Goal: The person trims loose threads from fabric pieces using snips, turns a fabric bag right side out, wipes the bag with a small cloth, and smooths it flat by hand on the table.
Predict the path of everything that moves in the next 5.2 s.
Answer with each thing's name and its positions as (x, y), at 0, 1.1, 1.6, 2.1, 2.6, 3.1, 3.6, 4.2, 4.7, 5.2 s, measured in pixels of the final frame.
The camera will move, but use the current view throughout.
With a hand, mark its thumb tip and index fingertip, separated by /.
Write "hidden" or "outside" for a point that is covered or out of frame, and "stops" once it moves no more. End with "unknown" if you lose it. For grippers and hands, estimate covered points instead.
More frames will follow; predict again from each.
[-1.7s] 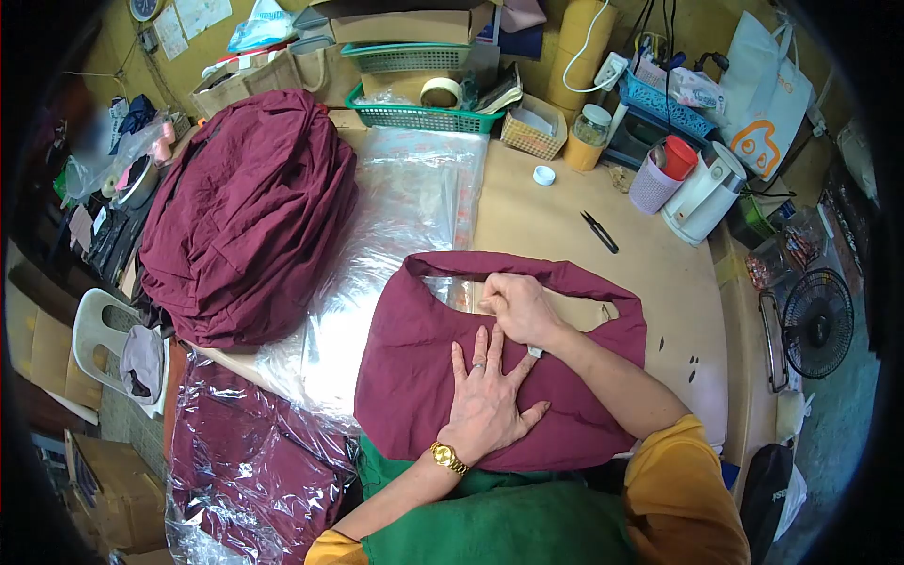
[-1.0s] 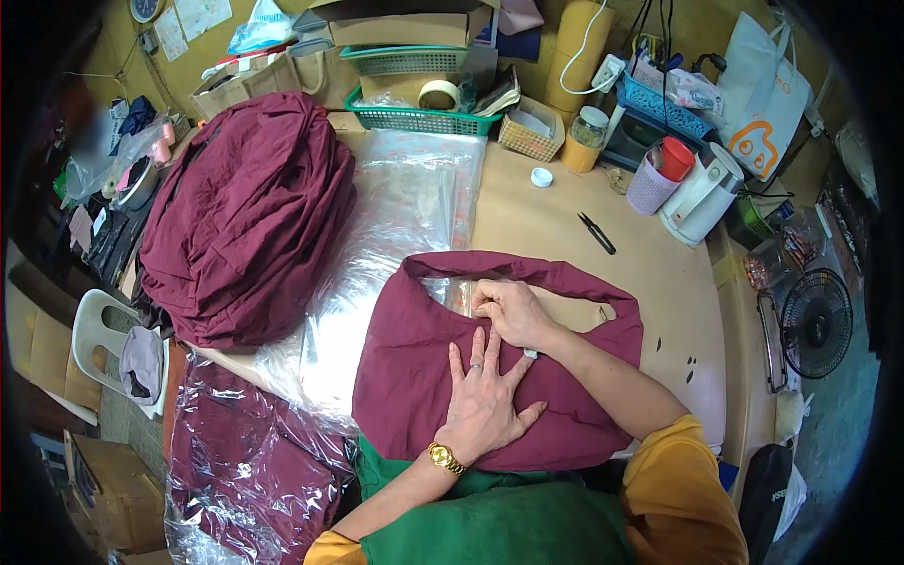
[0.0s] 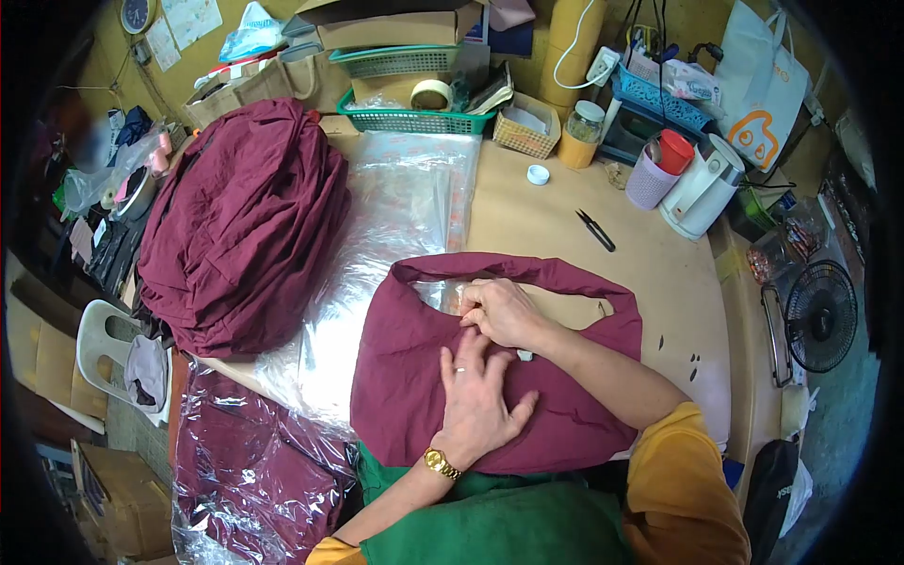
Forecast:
maroon fabric shoulder bag: (494, 381) (498, 383) (500, 385) (498, 387) (496, 388) (499, 390) (499, 390) (514, 388) stops
small white cloth: (524, 353) (524, 353) (524, 353) (524, 353) (524, 353) (524, 353) (520, 359) (506, 333) (536, 340) (545, 343)
left hand: (535, 400)/(510, 340) (515, 392)/(484, 335) (474, 383)/(453, 333) (476, 385)/(455, 336) (486, 394)/(476, 346) (492, 395)/(478, 354) (492, 396)/(480, 355) (542, 412)/(532, 365) stops
right hand: (465, 319)/(469, 312) (474, 319)/(476, 314) (488, 310)/(489, 312) (472, 307)/(477, 312) (593, 193)/(592, 197) (458, 322)/(461, 313) (524, 364)/(525, 355) (509, 338)/(507, 334) (542, 346)/(535, 342) (546, 353)/(544, 346)

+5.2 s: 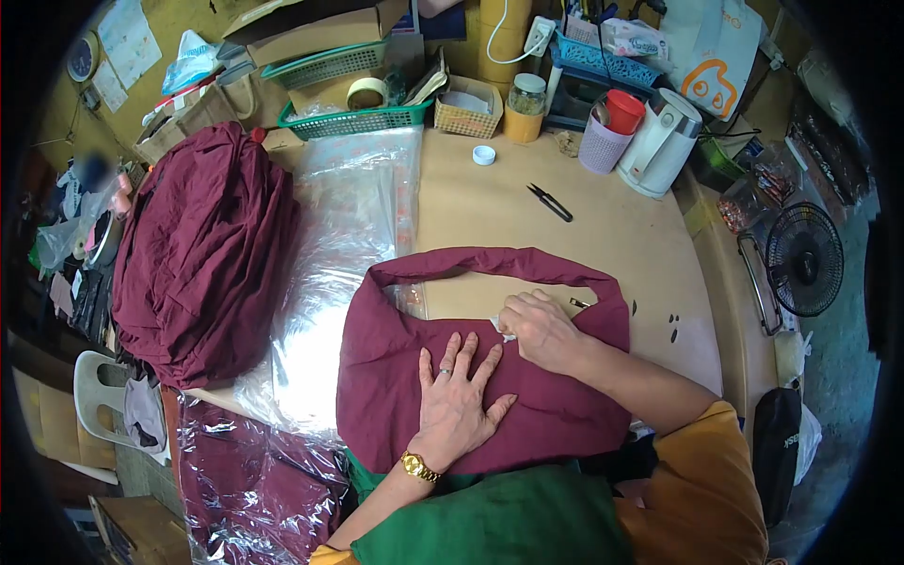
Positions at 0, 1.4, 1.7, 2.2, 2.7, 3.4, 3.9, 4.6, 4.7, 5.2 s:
maroon fabric shoulder bag: (482, 379) (478, 378) (473, 381) (470, 378) (471, 370) (468, 378) (467, 380) (491, 390) (492, 394) (500, 400)
small white cloth: (503, 326) (531, 296) (474, 343) (494, 296) (495, 311) (479, 357) (510, 360) (439, 263) (446, 286) (420, 318)
left hand: (513, 397)/(497, 348) (488, 389)/(476, 345) (487, 393)/(476, 350) (470, 359)/(439, 308) (467, 370)/(470, 349) (462, 385)/(464, 362) (466, 378)/(464, 348) (433, 340)/(444, 305) (436, 357)/(434, 307) (426, 371)/(416, 315)
right hand: (510, 335)/(507, 328) (534, 299)/(529, 291) (479, 338)/(478, 336) (499, 295)/(502, 291) (506, 300)/(502, 294) (491, 352)/(491, 357) (512, 351)/(514, 349) (436, 245)/(436, 243) (441, 270)/(441, 271) (430, 302)/(431, 297)

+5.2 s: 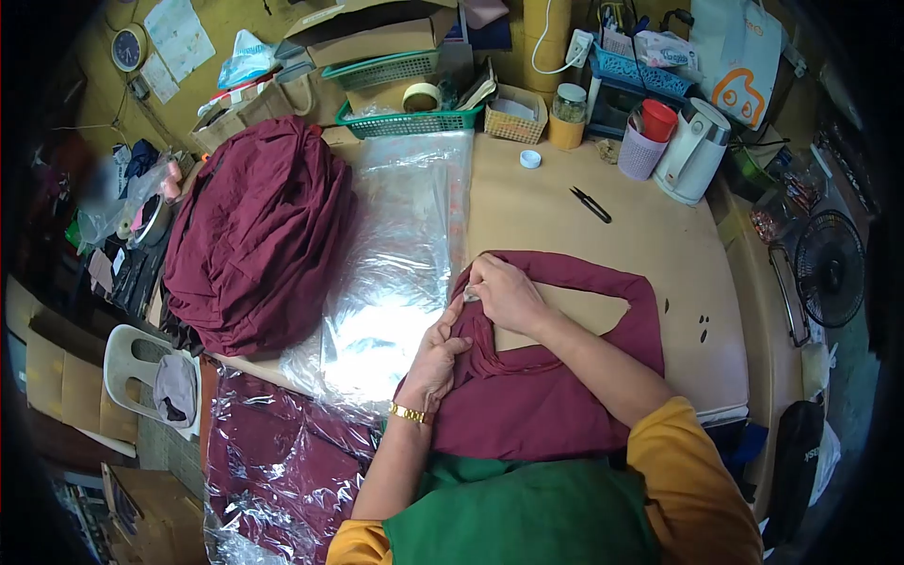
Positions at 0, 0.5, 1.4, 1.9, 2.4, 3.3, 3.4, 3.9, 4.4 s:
small white cloth: (470, 294) (469, 340) (472, 315) (473, 334) (490, 346) (478, 326) (474, 322) (460, 306) (461, 310)
right hand: (478, 287)/(479, 282) (482, 328)/(483, 328) (479, 315)/(476, 311) (484, 332)/(490, 332) (504, 347)/(506, 347) (487, 334)/(489, 332) (483, 323)/(484, 320) (473, 309)/(474, 310) (471, 313)/(475, 313)

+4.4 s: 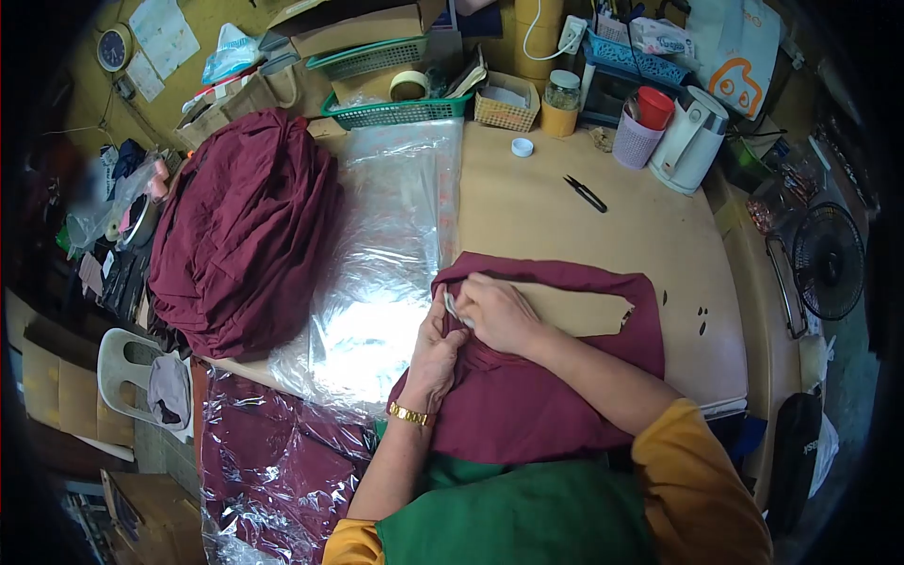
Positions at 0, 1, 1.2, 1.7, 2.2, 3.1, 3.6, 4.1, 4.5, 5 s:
maroon fabric shoulder bag: (533, 381) (533, 387) (516, 380) (510, 367) (477, 366) (477, 356) (459, 368) (457, 377) stops
small white cloth: (452, 305) (464, 317) (525, 318) (536, 256) (542, 215) (527, 125) (515, 237) (519, 286) (514, 248) (514, 263)
left hand: (471, 338)/(452, 284) (465, 333)/(443, 283) (439, 309)/(423, 257) (568, 341)/(559, 284) (554, 351)/(546, 304) (538, 323)/(526, 283) (514, 317)/(518, 281) (518, 342)/(515, 309) (518, 344)/(519, 315) (518, 344)/(524, 318)
right hand: (463, 308)/(467, 308) (473, 309)/(478, 309) (544, 320)/(540, 319) (568, 204)/(567, 201) (531, 236)/(526, 226) (526, 127)/(527, 126) (519, 230)/(518, 231) (525, 288)/(525, 284) (519, 248)/(519, 247) (509, 258)/(514, 258)

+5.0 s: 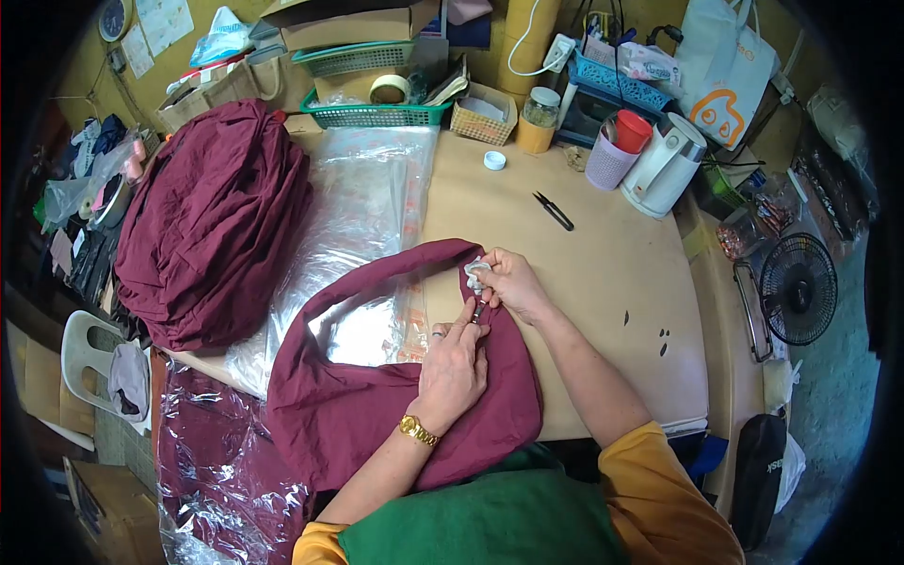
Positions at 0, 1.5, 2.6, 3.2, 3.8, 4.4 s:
small white cloth: (476, 275) (480, 301) (462, 302) (466, 287) (478, 301) (483, 308)
left hand: (475, 356)/(482, 331) (482, 376)/(481, 338) stops
right hand: (472, 270)/(476, 271) (481, 312)/(483, 312) (463, 309)/(468, 306) (466, 283)/(472, 284) (480, 297)/(483, 300) (489, 304)/(490, 305)

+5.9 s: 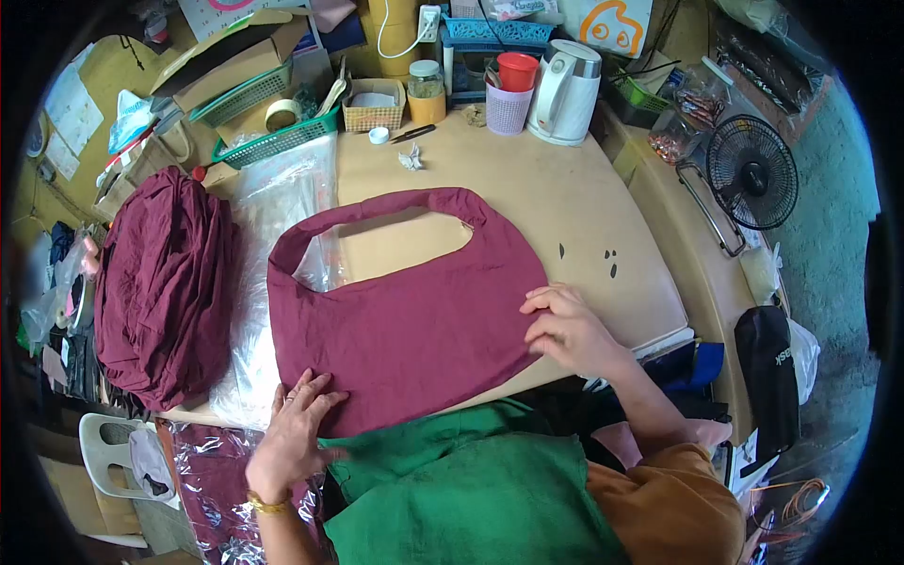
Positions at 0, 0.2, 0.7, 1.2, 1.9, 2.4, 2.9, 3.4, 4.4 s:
maroon fabric shoulder bag: (407, 322) (412, 313) (397, 299) (399, 308) (401, 300) (395, 295) (356, 260) (324, 231) (404, 287)
left hand: (342, 439)/(337, 396) (300, 381)/(297, 378) (464, 436)/(479, 413) (318, 346)/(312, 348) (320, 383)/(314, 372) (331, 415)/(337, 406) (271, 341)/(272, 333) (137, 232)/(135, 233) (417, 367)/(380, 320)
right hand: (533, 345)/(531, 329) (523, 282)/(528, 278) (499, 287)/(505, 288) (491, 294)/(501, 248) (519, 295)/(513, 277) (525, 345)/(524, 338) (499, 262)/(493, 233) (536, 46)/(523, 42) (284, 290)/(273, 250)

